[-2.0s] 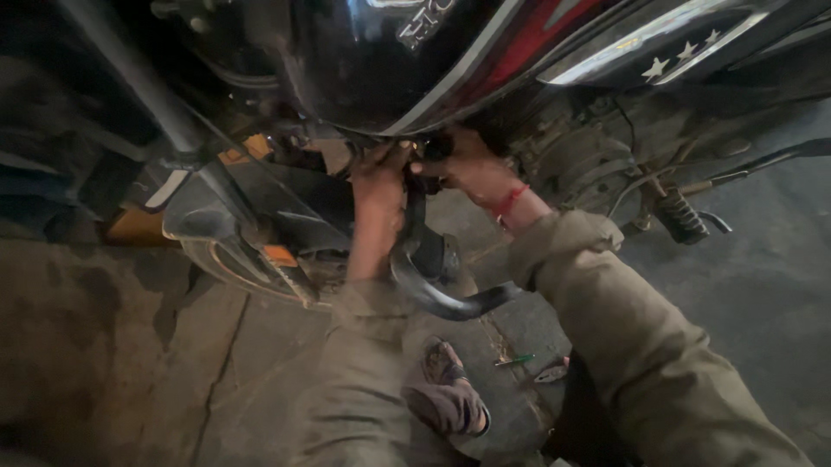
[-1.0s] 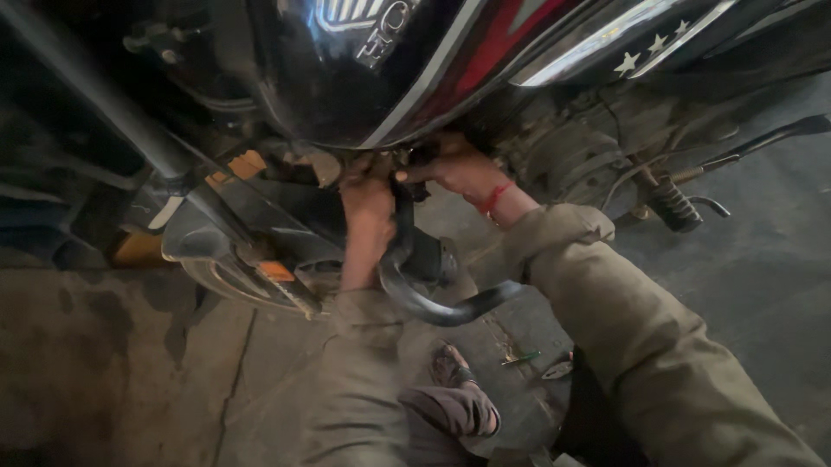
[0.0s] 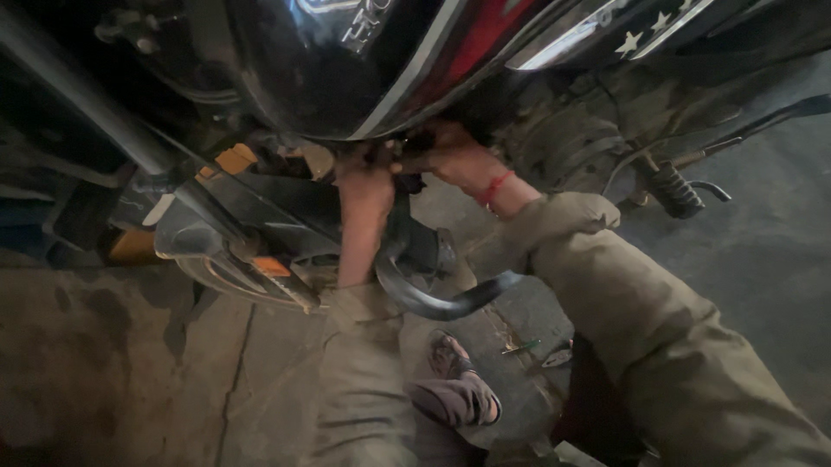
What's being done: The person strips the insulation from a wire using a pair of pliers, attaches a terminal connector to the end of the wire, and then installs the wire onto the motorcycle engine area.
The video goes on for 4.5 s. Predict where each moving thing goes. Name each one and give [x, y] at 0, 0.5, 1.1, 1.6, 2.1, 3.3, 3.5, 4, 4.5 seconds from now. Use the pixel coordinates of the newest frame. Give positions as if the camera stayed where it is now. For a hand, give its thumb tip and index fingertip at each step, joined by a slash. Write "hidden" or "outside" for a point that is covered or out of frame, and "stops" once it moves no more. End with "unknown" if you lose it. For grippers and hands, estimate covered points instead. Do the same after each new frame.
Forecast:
left hand: [385, 144]/[386, 146] [393, 138]/[392, 142] [382, 141]/[376, 129] [379, 137]/[365, 120] [384, 140]/[368, 125] [395, 222]/[386, 209] [409, 207]/[394, 189] [441, 180]/[404, 141] [443, 186]/[400, 141]
right hand: [394, 169]/[390, 136] [397, 162]/[396, 135] [401, 171]/[404, 135] [402, 188]/[400, 146] [395, 187]/[394, 146] [441, 130]/[430, 119] [448, 146]/[442, 129] [458, 141]/[450, 130] [450, 122]/[444, 114]

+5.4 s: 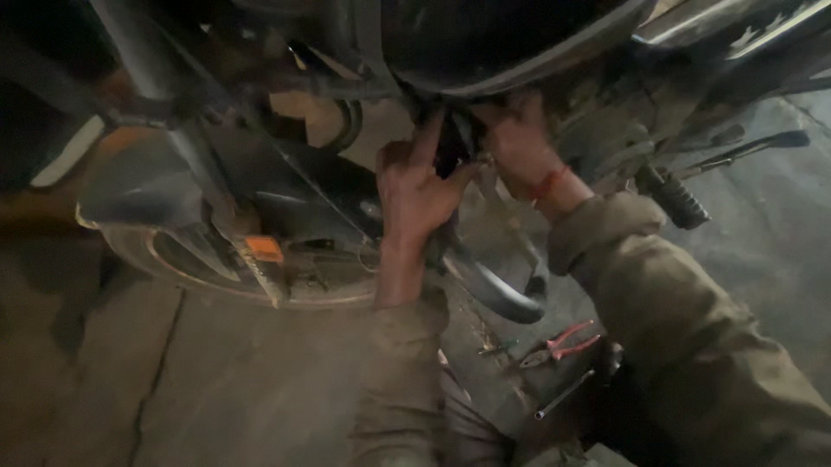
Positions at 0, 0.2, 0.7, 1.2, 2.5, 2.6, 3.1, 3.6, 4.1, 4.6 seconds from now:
silver ring spanner: [565, 393] [565, 393] [565, 393] [565, 393] [561, 399] [551, 398] [586, 355] [665, 401] [496, 414] [465, 279]
left hand: [479, 162]/[443, 105] [480, 161]/[439, 100] [468, 175]/[438, 111] [461, 170]/[424, 109] [447, 187]/[409, 114] [446, 182]/[410, 118] [416, 171]/[392, 131] [443, 251]/[437, 236] [521, 353]/[524, 358] [442, 249]/[447, 247]
right hand: [491, 132]/[469, 104] [485, 113]/[471, 96] [482, 113]/[474, 98] [562, 168]/[559, 160] [544, 402]/[543, 396] [539, 401]/[536, 393] [592, 355]/[581, 341] [633, 354]/[613, 326] [524, 384]/[508, 377] [544, 247]/[547, 237]

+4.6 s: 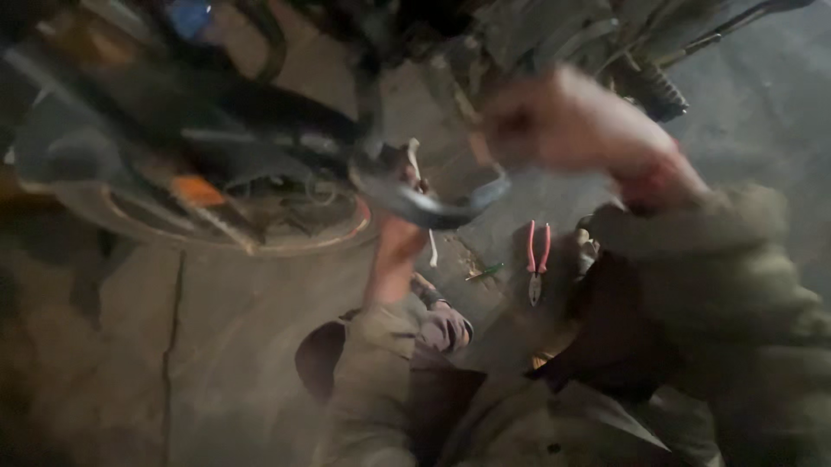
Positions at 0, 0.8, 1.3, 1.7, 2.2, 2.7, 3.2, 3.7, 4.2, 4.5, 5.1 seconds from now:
silver ring spanner: [423, 202] [386, 153] [364, 87] hidden hidden hidden hidden hidden hidden hidden [415, 171]
left hand: [411, 178]/[417, 175] [341, 106]/[350, 105] [358, 115]/[364, 109] [385, 130]/[388, 125] [395, 136]/[397, 132] [399, 142]/[400, 136] [408, 147]/[408, 142] [409, 146]/[408, 140] [413, 141]/[410, 136] [417, 138]/[415, 132] [401, 148]/[396, 142]
right hand: [490, 156]/[494, 145] [405, 115]/[402, 103] [401, 107]/[399, 81] [347, 90]/[376, 13] [347, 85]/[384, 13] [348, 79]/[386, 6] [351, 77]/[387, 2] [349, 76]/outside [350, 77]/outside [351, 81]/[387, 3] [381, 94]/[404, 23]

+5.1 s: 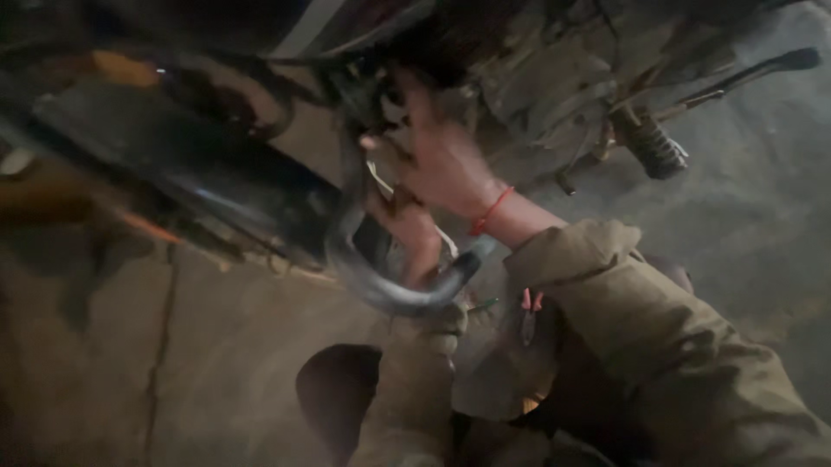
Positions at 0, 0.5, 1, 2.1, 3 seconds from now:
silver ring spanner: [409, 208] [353, 281] [345, 273] [560, 188] [421, 255]
left hand: [396, 181]/[392, 174] [352, 249]/[325, 222] [316, 240]/[315, 230] [460, 245]/[425, 190] [315, 73]/[292, 51]
right hand: [373, 144]/[399, 74] [365, 132]/[374, 112] [376, 163]/[405, 129] [503, 211]/[480, 187] [421, 257]/[426, 252]

